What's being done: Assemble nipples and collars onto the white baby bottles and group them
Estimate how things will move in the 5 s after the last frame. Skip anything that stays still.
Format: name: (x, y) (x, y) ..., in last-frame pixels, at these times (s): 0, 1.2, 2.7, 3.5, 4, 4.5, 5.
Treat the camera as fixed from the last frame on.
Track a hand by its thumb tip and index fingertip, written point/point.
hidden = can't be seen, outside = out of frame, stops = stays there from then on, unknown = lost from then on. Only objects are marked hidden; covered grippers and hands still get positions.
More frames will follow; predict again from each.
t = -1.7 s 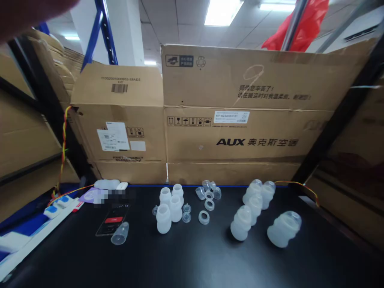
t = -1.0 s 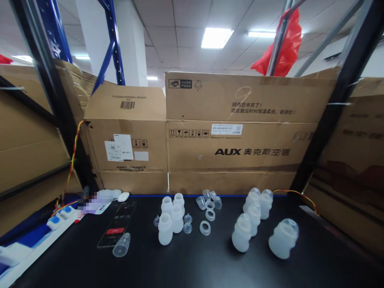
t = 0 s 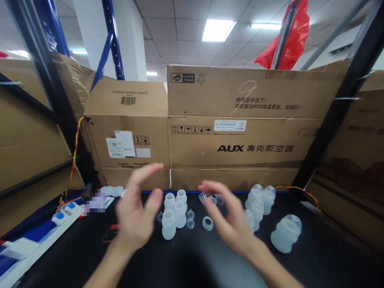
white baby bottle: (180, 214) (180, 214) (180, 214) (180, 213) (189, 230) (192, 233) (194, 236)
translucent screw collar: (208, 223) (198, 228) (194, 244) (198, 216) (193, 222) (193, 223) (195, 228)
clear silicone nipple: (190, 223) (193, 239) (194, 246) (197, 216) (194, 224) (194, 223) (195, 229)
left hand: (167, 196)/(165, 179) (186, 231)/(188, 231) (190, 236)/(193, 244) (182, 216)/(172, 201) (189, 230)/(187, 216) unknown
right hand: (202, 207)/(198, 196) (202, 232)/(199, 207) (193, 250)/(192, 242) (199, 221)/(197, 210) (193, 225)/(193, 213) (195, 232)/(191, 213) (195, 233)/(200, 207)

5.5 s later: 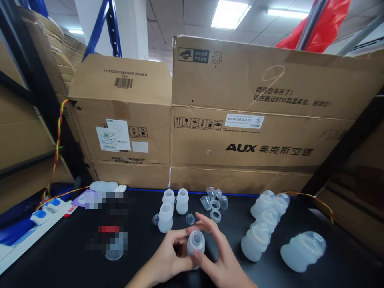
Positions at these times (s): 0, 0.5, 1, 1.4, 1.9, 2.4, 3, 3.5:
white baby bottle: (196, 249) (193, 240) (190, 234) (189, 233) (190, 237) (190, 234) (189, 233) (239, 224)
translucent screw collar: (196, 240) (195, 231) (192, 226) (190, 225) (191, 229) (191, 226) hidden hidden
translucent screw collar: (215, 205) (215, 205) (204, 208) (197, 210) hidden hidden hidden (198, 211)
clear silicone nipple: (197, 238) (195, 229) (192, 223) (190, 223) (191, 226) hidden hidden hidden
clear bottle cap: (206, 202) (206, 202) (206, 202) (189, 195) (176, 190) (183, 213) hidden hidden
left hand: (203, 262)/(199, 251) (198, 244)/(194, 228) (195, 239)/(191, 222) (195, 241)/(191, 223) (192, 245)/(189, 224) (193, 242)/(191, 225) (195, 243)/(192, 227) (194, 245)/(194, 238)
right hand: (196, 251)/(200, 215) (191, 237)/(194, 217) (209, 207)/(211, 205) (198, 202)/(199, 193) (179, 192)/(183, 190) (198, 228)/(190, 213) unknown

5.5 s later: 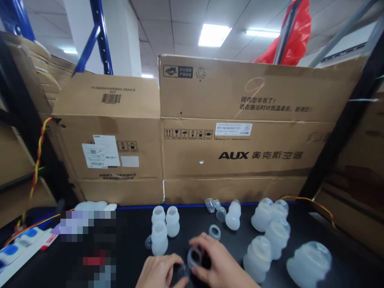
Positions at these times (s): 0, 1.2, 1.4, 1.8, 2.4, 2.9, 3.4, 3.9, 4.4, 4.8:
white baby bottle: (160, 239) (160, 239) (160, 237) (186, 263) (181, 262) (186, 271) (180, 253) (180, 254) (181, 257) (181, 262)
translucent screw collar: (194, 257) (185, 276) (184, 257) (188, 251) (181, 248) (186, 257) (180, 242) (182, 242) (184, 245) (185, 249)
clear silicone nipple: (182, 272) (185, 275) (185, 255) (188, 249) (181, 245) (186, 254) (181, 239) (182, 239) hidden hidden
clear bottle cap: (221, 214) (221, 214) (221, 214) (221, 214) (221, 214) (221, 214) (221, 214) (220, 214) (181, 241) (184, 243)
left hand: (181, 280)/(183, 271) (173, 258)/(173, 248) (166, 241)/(153, 224) (188, 268)/(185, 245) (184, 266)/(186, 242) (189, 274)/(192, 252) (184, 257)/(177, 247) (184, 258)/(182, 238) (188, 265)/(185, 243) (188, 264)/(187, 241)
right hand: (198, 275)/(189, 249) outside/(182, 268) (183, 270)/(185, 253) (191, 263)/(193, 226) (202, 258)/(196, 230) (190, 268)/(193, 222) (181, 248)/(189, 229) (215, 218)/(213, 213) (185, 248)/(184, 219) (187, 253)/(184, 234)

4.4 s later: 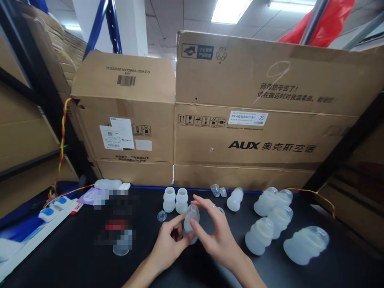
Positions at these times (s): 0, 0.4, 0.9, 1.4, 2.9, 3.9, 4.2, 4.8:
white baby bottle: (190, 228) (192, 230) (227, 230) (253, 214) stops
white baby bottle: (182, 201) (182, 201) (182, 201) (182, 201) (182, 201) (182, 201) (182, 199) (202, 231)
translucent screw collar: (192, 220) (194, 222) (232, 220) hidden hidden hidden hidden hidden
translucent screw collar: (220, 211) (220, 211) (220, 211) (218, 213) (197, 228) (193, 240) (194, 233) (206, 222)
clear silicone nipple: (162, 216) (162, 216) (162, 215) (161, 215) (191, 240) (193, 239) (195, 233) (208, 220)
clear bottle cap: (193, 214) (195, 216) (234, 216) (258, 206) stops
left hand: (196, 235)/(192, 218) (196, 234)/(194, 218) (167, 212)/(167, 209) (163, 215)/(161, 215) (189, 250)/(193, 234) (190, 229)/(193, 240) (186, 202)/(179, 190) (209, 235)/(207, 222)
right hand: (195, 221)/(195, 197) (196, 225)/(194, 211) (233, 219)/(232, 209) (221, 207)/(221, 197) (200, 235)/(198, 211) (194, 250)/(189, 221) (197, 243)/(193, 215) (208, 228)/(211, 199)

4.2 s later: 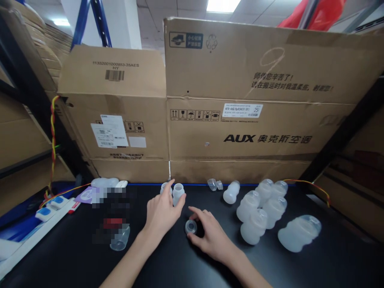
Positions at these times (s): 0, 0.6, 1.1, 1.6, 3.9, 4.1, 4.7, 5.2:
white baby bottle: (178, 194) (198, 225) (200, 242) (198, 235) (194, 216) (194, 213) (195, 215) (234, 213)
translucent screw collar: (191, 227) (201, 216) (202, 230) (201, 224) hidden (195, 205) hidden hidden
clear silicone nipple: (191, 226) (202, 213) (203, 228) (202, 224) hidden hidden hidden hidden
clear bottle cap: (120, 238) (120, 238) (120, 238) (120, 238) (186, 190) (194, 197) (197, 204) (219, 200)
left hand: (181, 197)/(175, 186) (204, 228)/(203, 216) (199, 249)/(202, 239) (202, 241)/(203, 235) (199, 214)/(195, 205) (198, 213)/(193, 200) (199, 215)/(196, 202) (200, 221)/(198, 210)
right hand: (193, 237)/(189, 210) (202, 221)/(206, 193) (207, 239)/(196, 211) (203, 237)/(197, 208) (187, 198)/(188, 163) (196, 203)/(193, 171) (198, 211)/(194, 197) (236, 204)/(235, 196)

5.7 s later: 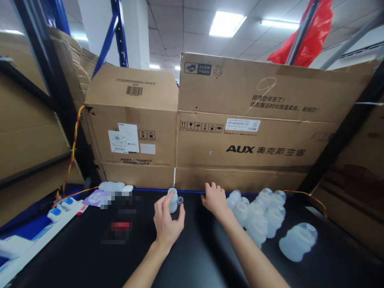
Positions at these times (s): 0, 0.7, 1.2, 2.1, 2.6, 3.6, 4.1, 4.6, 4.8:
white baby bottle: (172, 200) (161, 191) (162, 191) (162, 191) (162, 191) (162, 191) (183, 218) (194, 246) (193, 238)
translucent screw collar: (213, 199) (201, 207) (202, 220) (199, 229) (191, 239) (191, 245) (200, 222) (199, 232) (198, 226)
clear silicone nipple: (181, 200) (181, 200) (185, 206) (187, 220) (192, 236) (193, 241) (203, 218) (205, 225) (203, 220)
clear bottle cap: (211, 196) (207, 204) (205, 215) (194, 214) stops
left hand: (180, 205)/(173, 193) (166, 196)/(156, 183) (178, 214)/(181, 217) (187, 219)/(186, 222) (182, 240)/(187, 230) (168, 191)/(156, 181) (189, 222)/(185, 211) (192, 257)/(203, 238) (195, 247)/(199, 239)
right hand: (205, 195)/(207, 187) (202, 211)/(195, 205) (201, 217)/(202, 208) (199, 243)/(198, 214) (187, 256)/(187, 223) (184, 265)/(187, 234) (197, 232)/(203, 211) (200, 247)/(189, 216) (191, 246)/(194, 208)

